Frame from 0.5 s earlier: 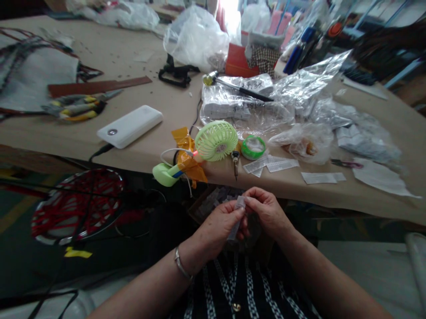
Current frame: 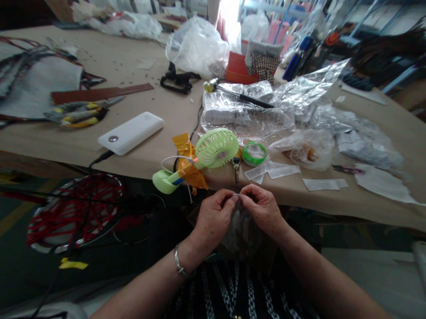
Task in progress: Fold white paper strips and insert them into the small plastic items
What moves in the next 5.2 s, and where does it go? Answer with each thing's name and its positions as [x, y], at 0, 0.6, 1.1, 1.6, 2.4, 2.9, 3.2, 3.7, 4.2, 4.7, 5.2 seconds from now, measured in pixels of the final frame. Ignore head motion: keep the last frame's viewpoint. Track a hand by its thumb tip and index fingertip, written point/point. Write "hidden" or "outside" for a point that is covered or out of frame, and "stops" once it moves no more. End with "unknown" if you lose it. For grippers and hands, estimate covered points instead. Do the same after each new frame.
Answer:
white printed paper strip: [238, 198] [238, 193] [238, 190] hidden hidden hidden hidden hidden hidden hidden hidden
white printed paper strip: hidden hidden hidden hidden [260, 174] [261, 204] [258, 222] [253, 225] [260, 227] [257, 228] [257, 230]
short white paper strip: hidden hidden hidden hidden hidden hidden hidden [284, 175] [256, 225] [255, 232] hidden
left hand: [237, 199]/[239, 201] [235, 192]/[238, 196] [234, 189]/[237, 194] [231, 201]/[235, 197] [251, 210]/[252, 219] [260, 198]/[266, 203] [265, 206]/[266, 207] [261, 211]/[262, 212] [265, 213]/[269, 213] [270, 216]/[271, 217] [265, 217]/[265, 216]
right hand: [241, 197]/[241, 200] [241, 191]/[240, 194] [241, 189]/[240, 192] [256, 187]/[253, 176] [258, 185]/[257, 186] [266, 217]/[260, 217] [273, 205]/[270, 191] [287, 189]/[280, 186] [264, 238]/[258, 240] [263, 244]/[257, 248] [307, 199]/[314, 182]

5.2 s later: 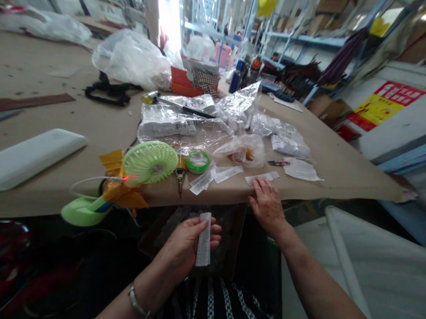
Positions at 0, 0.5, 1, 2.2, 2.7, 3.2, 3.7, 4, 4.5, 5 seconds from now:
white printed paper strip: [204, 239] [204, 242] [197, 238] [196, 250] [198, 256] [194, 251] [190, 252] [187, 247] [183, 226] [183, 212]
left hand: [211, 223]/[212, 222] [212, 225]/[214, 224] [204, 226]/[207, 223] [208, 236]/[211, 241] [209, 245]/[212, 249] [206, 237]/[207, 246] [204, 236]/[202, 247] [198, 232]/[201, 239] [192, 226]/[191, 239] [182, 216]/[187, 215]
right hand: [250, 196]/[252, 180] [257, 197]/[252, 191] [203, 251]/[195, 253] [203, 224]/[205, 227] [208, 250]/[193, 237] [204, 234]/[196, 217] [201, 236]/[193, 221] [198, 222]/[197, 219] [188, 219]/[191, 222] [186, 209]/[188, 212]

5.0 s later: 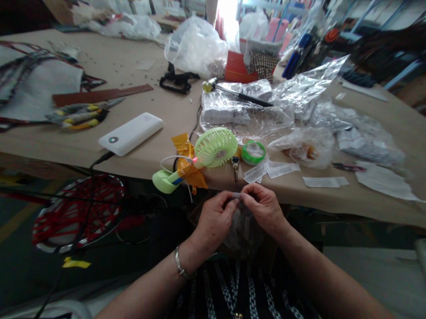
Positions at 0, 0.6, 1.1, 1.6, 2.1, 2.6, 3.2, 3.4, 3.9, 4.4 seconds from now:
left hand: [238, 202]/[242, 202] [234, 193]/[238, 197] [234, 191]/[238, 196] [234, 192]/[238, 198] [213, 235]/[217, 235] [163, 275]/[169, 268] [102, 316]/[103, 295] [106, 313]/[105, 297] [107, 312]/[104, 299] outside/[98, 301]
right hand: [242, 196]/[243, 199] [241, 191]/[241, 195] [240, 189]/[240, 193] [241, 191]/[240, 195] [259, 223]/[257, 226] [262, 238]/[256, 232] [264, 255]/[257, 252] [264, 254]/[257, 251] stops

